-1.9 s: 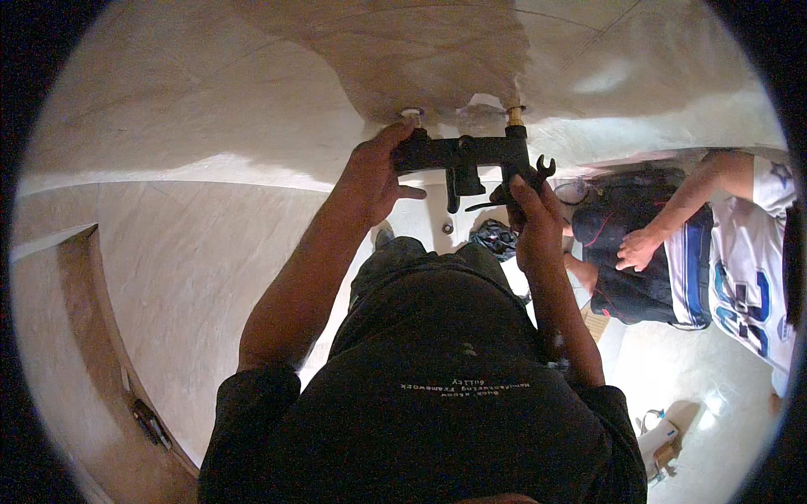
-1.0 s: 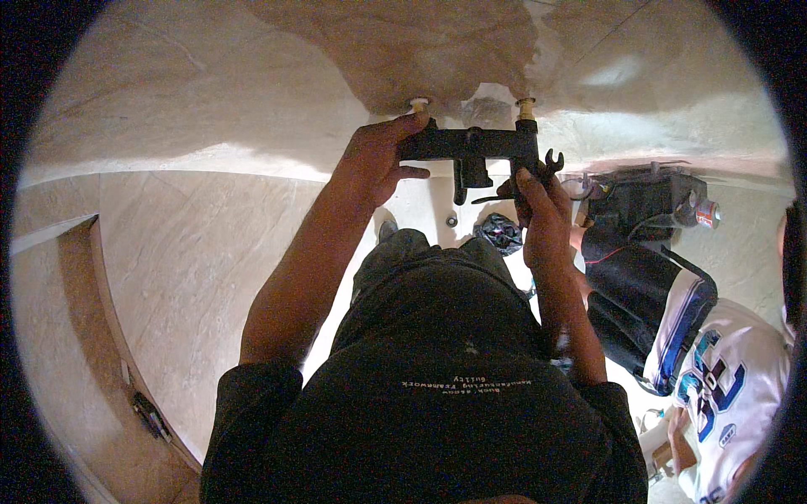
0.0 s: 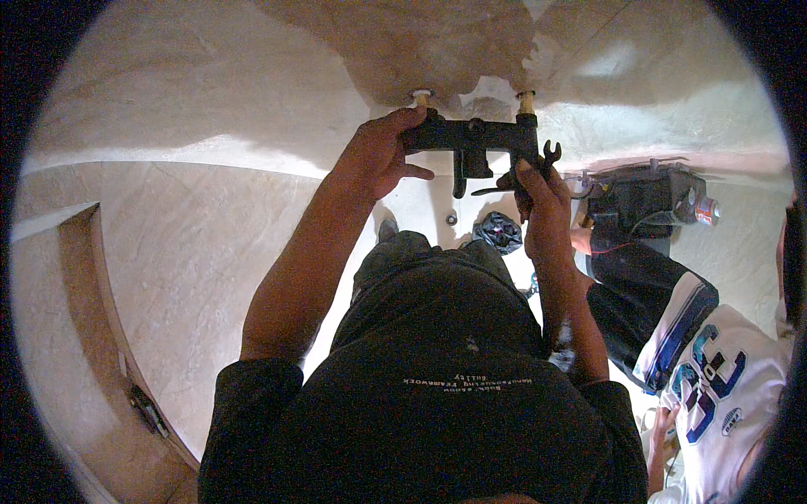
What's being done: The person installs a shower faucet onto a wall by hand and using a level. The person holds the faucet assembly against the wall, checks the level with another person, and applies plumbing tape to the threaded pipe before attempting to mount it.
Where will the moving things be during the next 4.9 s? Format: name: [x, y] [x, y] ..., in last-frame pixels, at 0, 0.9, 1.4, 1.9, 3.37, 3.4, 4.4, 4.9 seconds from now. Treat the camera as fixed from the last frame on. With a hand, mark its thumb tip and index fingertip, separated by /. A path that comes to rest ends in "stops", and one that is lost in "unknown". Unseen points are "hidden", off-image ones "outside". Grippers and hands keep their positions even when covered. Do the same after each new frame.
black open-end wrench: [542, 169] [497, 148] [478, 236] [487, 332] hidden hidden [479, 354] [504, 286]
black shower faucet: [473, 136] [420, 121] [327, 70] [327, 70] [389, 96] [390, 102] [419, 89] [419, 89]
left hand: [420, 108]/[434, 116] [385, 127]/[389, 122] [384, 302]/[380, 304] [359, 309]/[354, 300] [299, 118]/[273, 84] [300, 122]/[275, 89] [403, 359]/[396, 352] [355, 210]/[353, 212]
right hand: [524, 165]/[517, 172] [472, 161]/[468, 158] [465, 244]/[472, 238] [472, 334]/[474, 334] [470, 111]/[468, 101] [459, 115]/[457, 106] [474, 358]/[478, 352] [500, 289]/[501, 289]

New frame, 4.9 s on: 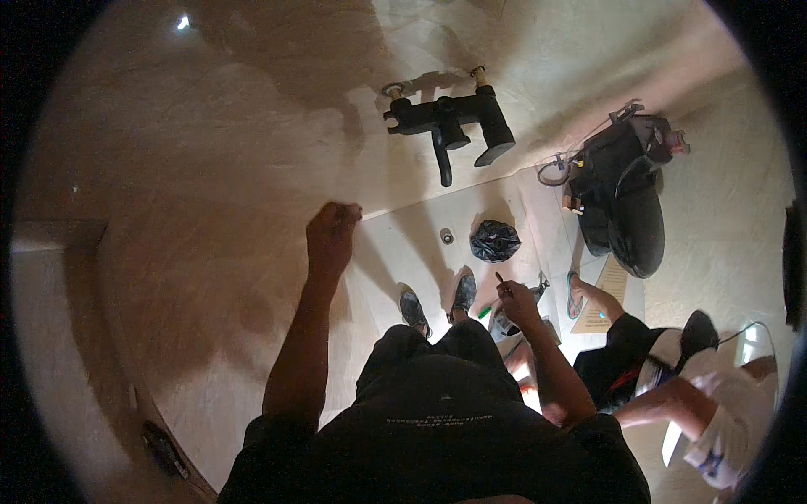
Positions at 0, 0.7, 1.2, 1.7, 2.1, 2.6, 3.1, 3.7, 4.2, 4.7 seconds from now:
black open-end wrench: [504, 286] [516, 294] [514, 236] [496, 245] [502, 234] [497, 259] hidden hidden [516, 297] [532, 263]
left hand: [355, 210]/[353, 211] [396, 106]/[385, 82] [370, 176]/[344, 154] [370, 260]/[369, 272] [360, 227]/[363, 236] [360, 245]/[362, 252] [341, 152]/[346, 156] [375, 87]/[381, 91] [376, 88]/[384, 94] [346, 99]/[356, 96]
right hand: [500, 290]/[501, 289] [506, 298]/[510, 299] [505, 236]/[502, 242] [491, 247]/[494, 251] [487, 237]/[487, 242] [487, 256]/[488, 261] [500, 333]/[503, 333] [494, 333]/[496, 336] [505, 297]/[507, 301] [520, 267]/[520, 271]

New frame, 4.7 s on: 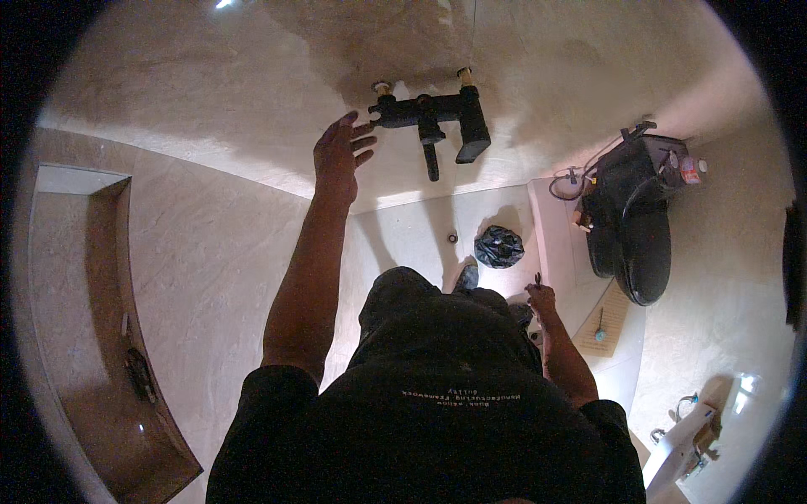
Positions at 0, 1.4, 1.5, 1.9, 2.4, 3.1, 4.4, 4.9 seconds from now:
black open-end wrench: [537, 282] hidden hidden hidden hidden hidden [495, 295] [468, 294]
left hand: [348, 122]/[360, 118] [350, 185]/[354, 196] [350, 171]/[355, 182] [363, 132]/[362, 122] [395, 138]/[403, 122] [411, 140]/[425, 124] [340, 127]/[335, 115] [342, 116]/[345, 106]
right hand: [525, 285]/[525, 289] [472, 317]/[476, 322] [473, 321]/[479, 326] [487, 312]/[490, 316] [487, 315]/[490, 321] [485, 314]/[489, 320] [486, 296]/[488, 297] [457, 290]/[455, 292]

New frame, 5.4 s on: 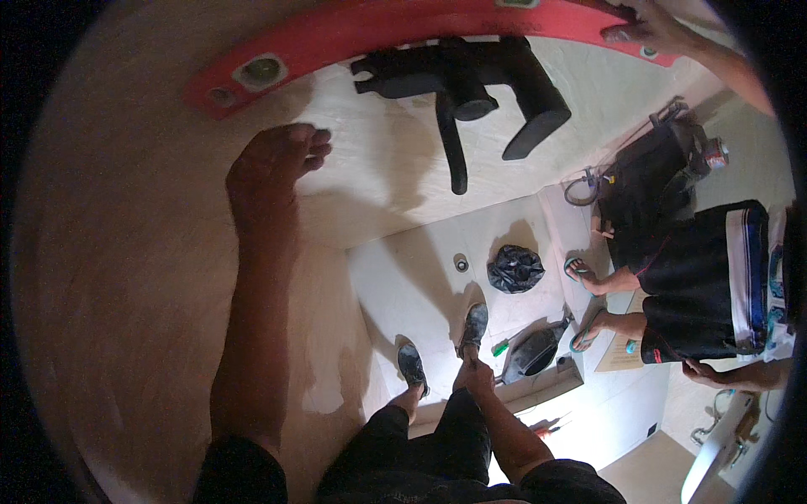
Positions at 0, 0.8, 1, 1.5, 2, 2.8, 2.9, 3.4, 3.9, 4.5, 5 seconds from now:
black open-end wrench: [474, 365] [548, 208] [573, 147] [574, 122] [597, 83] [603, 64] [614, 67] [619, 93] [611, 102] [593, 107] [560, 167]
red spirit level: [448, 15] [448, 15] [448, 15] [448, 15] [431, 15] [423, 15] [427, 16] [430, 44] [432, 62] [479, 50] [516, 44]
black shower faucet: [458, 68] [458, 68] [458, 68] [452, 68] [458, 77] [458, 77] [458, 77] [458, 77] [458, 77] [458, 77] [457, 84]
left hand: [307, 127]/[316, 129] [349, 125]/[336, 113] [376, 94]/[338, 77] [392, 99]/[356, 80] [298, 78]/[308, 56] [294, 59]/[285, 39] [320, 69]/[300, 42] [278, 93]/[271, 61] [283, 107]/[277, 70] [300, 115]/[283, 72] [377, 199]/[373, 184]
right hand: [466, 360]/[469, 362] [528, 201]/[523, 203] [575, 119]/[540, 107] [567, 87]/[539, 76] [578, 50]/[553, 40] [574, 31]/[561, 29] [575, 38]/[568, 31] [581, 73]/[576, 55] [593, 64]/[568, 48] [593, 74]/[566, 60] [532, 139]/[536, 111]

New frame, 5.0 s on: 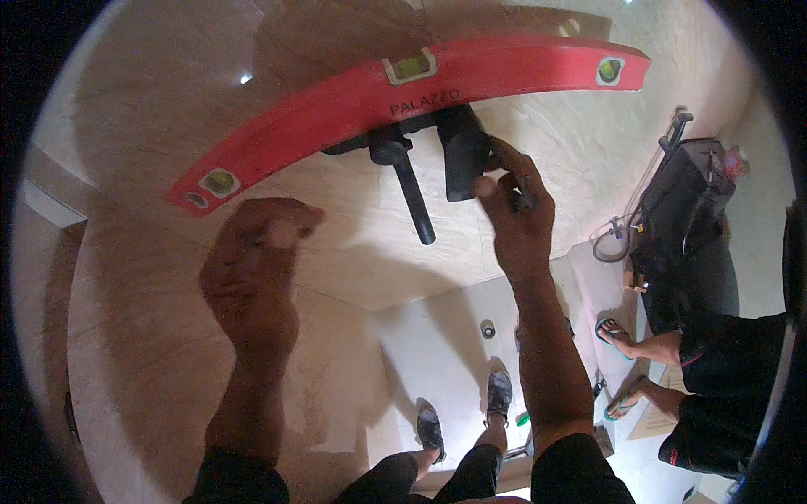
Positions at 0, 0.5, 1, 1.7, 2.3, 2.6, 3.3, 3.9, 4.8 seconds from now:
black open-end wrench: [521, 199] [524, 185] [530, 181] [532, 179] [513, 194] [519, 189] [526, 188] [528, 186] [532, 182]
red spirit level: [403, 86] [403, 86] [403, 86] [410, 73] [375, 95] [387, 87] [391, 83] [394, 80] [398, 76]
black shower faucet: [391, 134] [398, 128] [398, 121] [402, 117] [374, 140] [384, 131] [389, 128] [390, 124] [393, 122]
left hand: [302, 229]/[307, 220] [466, 176]/[458, 157] [483, 156]/[483, 144] [324, 152]/[313, 130] [284, 172]/[279, 146] [290, 158]/[285, 135] [293, 154]/[288, 131] unknown
right hand: [480, 174]/[489, 148] [481, 158]/[481, 135] [488, 153]/[488, 126] [485, 144]/[491, 119] [464, 161]/[471, 133] [472, 155]/[476, 129] [478, 154]/[485, 126] [481, 150]/[484, 124] [482, 145]/[487, 120]

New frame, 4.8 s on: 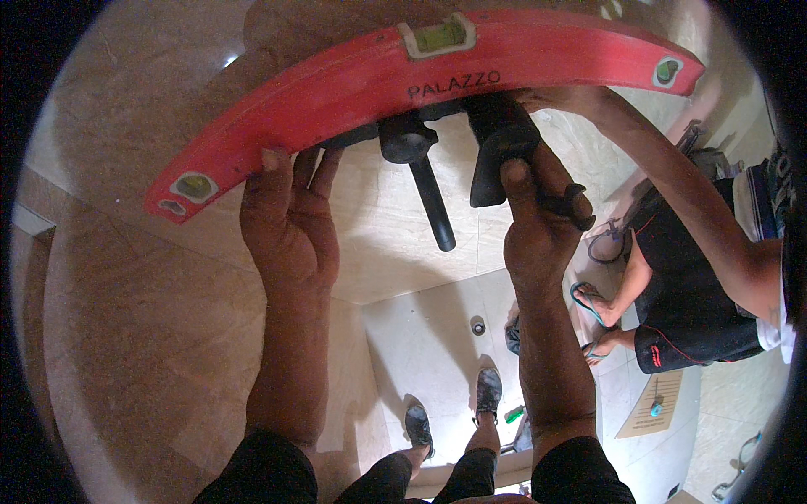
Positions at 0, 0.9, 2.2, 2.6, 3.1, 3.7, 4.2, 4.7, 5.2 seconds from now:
black open-end wrench: [564, 205] [564, 200] [564, 199] [557, 197] [545, 204] [558, 213] [565, 223] [524, 224] [597, 345]
red spirit level: [422, 66] [417, 62] [170, 18] outside outside hidden hidden hidden hidden
black shower faucet: [407, 122] [410, 123] [404, 103] [399, 106] [397, 115] [408, 123] [415, 138] [400, 159] [399, 149]
left hand: [270, 151]/[272, 117] [223, 173]/[244, 134] [89, 131]/[125, 60] [132, 82]/[179, 28] outside [492, 275]/[470, 237] [514, 177]/[485, 154] [480, 195]/[474, 186] [476, 189]/[472, 184]
right hand: [512, 158]/[515, 126] [509, 159]/[517, 127] [514, 159]/[516, 129] [503, 158]/[509, 129] [490, 162]/[501, 132] [500, 176]/[511, 145] [505, 198]/[510, 165] [484, 212]/[485, 175] [587, 337]/[581, 336]

